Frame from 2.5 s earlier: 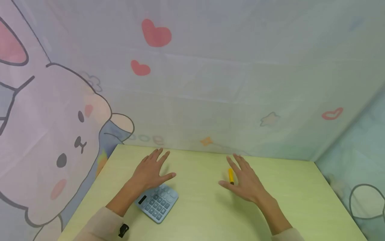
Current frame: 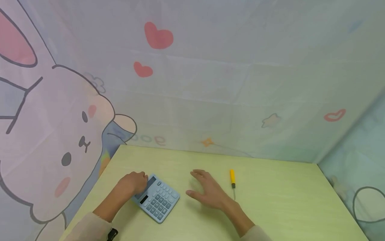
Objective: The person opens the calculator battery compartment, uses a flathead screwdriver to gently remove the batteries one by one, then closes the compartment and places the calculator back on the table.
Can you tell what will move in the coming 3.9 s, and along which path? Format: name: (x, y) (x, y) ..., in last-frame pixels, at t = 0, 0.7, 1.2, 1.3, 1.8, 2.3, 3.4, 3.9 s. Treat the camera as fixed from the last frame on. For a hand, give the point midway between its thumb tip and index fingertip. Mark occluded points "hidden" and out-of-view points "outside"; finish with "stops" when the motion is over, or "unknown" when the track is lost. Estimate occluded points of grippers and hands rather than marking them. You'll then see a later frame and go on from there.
light blue calculator: (157, 199) (157, 199) (157, 199) (157, 199) (158, 199) (162, 196) (177, 176) (181, 171)
left hand: (147, 172) (148, 178) (148, 175) (147, 176) (147, 178) (152, 175) (162, 160) (168, 154)
right hand: (188, 177) (177, 185) (175, 191) (175, 192) (174, 192) (178, 189) (192, 171) (197, 169)

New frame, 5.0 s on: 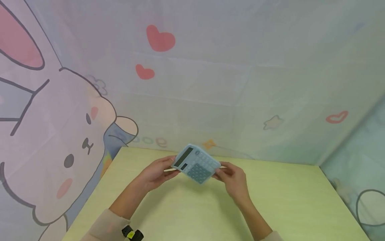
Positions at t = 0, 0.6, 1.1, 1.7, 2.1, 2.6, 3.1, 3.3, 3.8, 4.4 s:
light blue calculator: (196, 164) (200, 167) (203, 168) (201, 173) (203, 170) (204, 169) (205, 170) (205, 170) (206, 173) (206, 177)
small light blue battery cover: hidden hidden hidden hidden hidden (202, 170) (204, 174) (204, 174) (206, 176) (206, 180)
left hand: (177, 156) (182, 163) (186, 171) (186, 170) (187, 167) (188, 167) (189, 168) (190, 168) (193, 169) (193, 172)
right hand: (212, 165) (218, 162) (216, 159) (216, 157) (216, 158) (218, 159) (217, 165) (217, 166) (218, 169) (217, 174)

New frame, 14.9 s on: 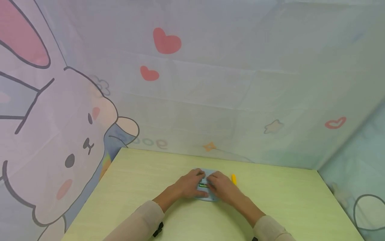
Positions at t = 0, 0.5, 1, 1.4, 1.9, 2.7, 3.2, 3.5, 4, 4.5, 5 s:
small light blue battery cover: (208, 183) (210, 183) (212, 183) (215, 182) (217, 183) (219, 184) (221, 185) (222, 185) (223, 186) stops
right hand: (205, 180) (207, 179) (209, 179) (212, 178) (214, 178) (218, 179) (219, 182) (219, 182) stops

